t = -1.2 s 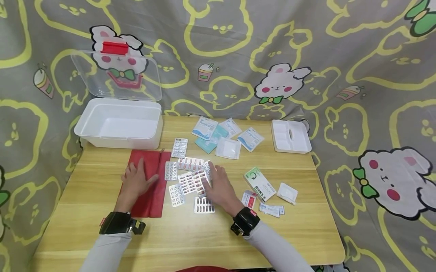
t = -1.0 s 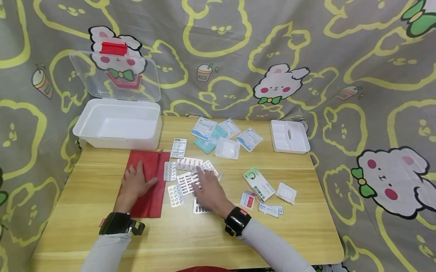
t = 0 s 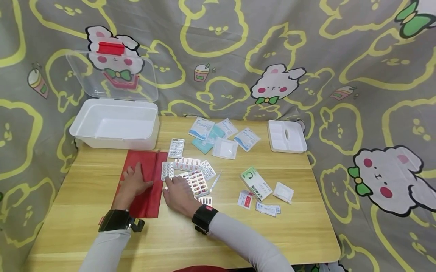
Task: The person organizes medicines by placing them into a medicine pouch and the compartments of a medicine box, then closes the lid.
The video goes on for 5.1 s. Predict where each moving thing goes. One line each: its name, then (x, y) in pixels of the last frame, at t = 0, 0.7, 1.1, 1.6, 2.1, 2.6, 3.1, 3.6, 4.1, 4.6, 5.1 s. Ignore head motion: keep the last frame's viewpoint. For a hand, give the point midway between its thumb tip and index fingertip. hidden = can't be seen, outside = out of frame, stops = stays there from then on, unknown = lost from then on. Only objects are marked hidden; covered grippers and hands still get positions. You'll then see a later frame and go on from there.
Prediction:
left hand: (143, 176) (144, 176) (144, 177) (144, 177) (145, 177) (147, 179) (139, 180) (140, 183) (137, 184) stops
right hand: (164, 186) (154, 184) (154, 185) (154, 186) (155, 188) (155, 187) (155, 187) (156, 187) (156, 187) (155, 186) (157, 181)

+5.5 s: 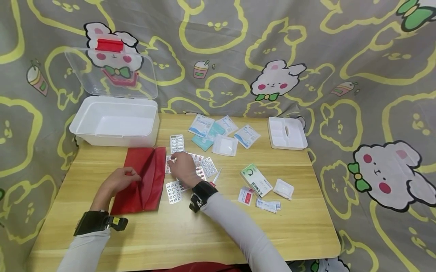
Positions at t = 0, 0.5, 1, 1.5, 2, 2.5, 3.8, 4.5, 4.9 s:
right hand: (169, 160) (198, 155) (208, 159) (209, 161) (210, 161) (210, 160) (209, 163) (209, 162) (210, 158)

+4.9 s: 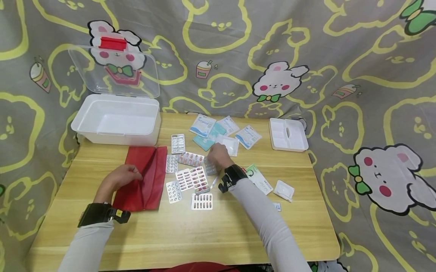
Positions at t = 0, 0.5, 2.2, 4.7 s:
silver blister pack of small tablets: (211, 166) (203, 164) (151, 170) (149, 171)
right hand: (211, 158) (205, 155) (156, 167) (160, 167)

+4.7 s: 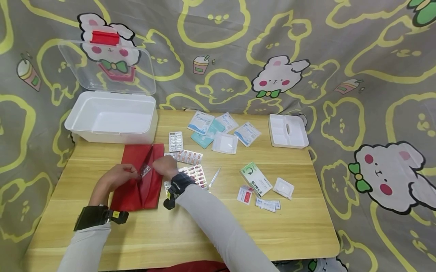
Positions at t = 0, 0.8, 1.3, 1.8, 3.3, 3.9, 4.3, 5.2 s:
blister pack of red and yellow capsules: (198, 176) (198, 176) (197, 180) (197, 180) (197, 179) (184, 171) (173, 164) (153, 173)
right hand: (157, 166) (188, 157) (192, 166) (192, 169) (199, 169) (190, 165) (180, 159) (157, 172)

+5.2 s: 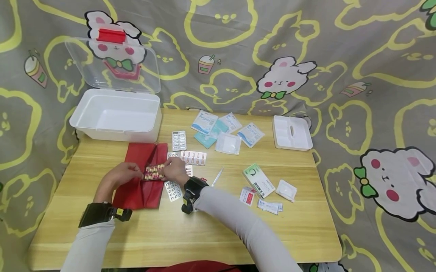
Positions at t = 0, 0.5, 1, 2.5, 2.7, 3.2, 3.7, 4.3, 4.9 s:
blister pack of red and yellow capsules: (156, 172) (154, 173) (148, 176) (146, 180) stops
right hand: (160, 171) (160, 172) (150, 175) (151, 172) (159, 167) (188, 154) (200, 157) (202, 157) (196, 152)

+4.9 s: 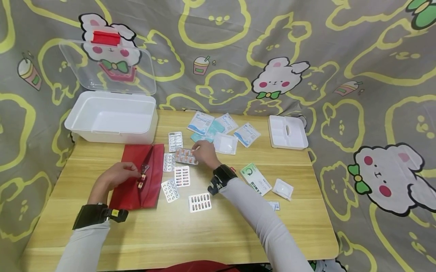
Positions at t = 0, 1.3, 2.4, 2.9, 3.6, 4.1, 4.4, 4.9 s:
blister pack of pink pills: (187, 156) (151, 169) (146, 169) stops
right hand: (193, 152) (153, 163) (148, 163) (150, 163) (181, 160) (183, 172) stops

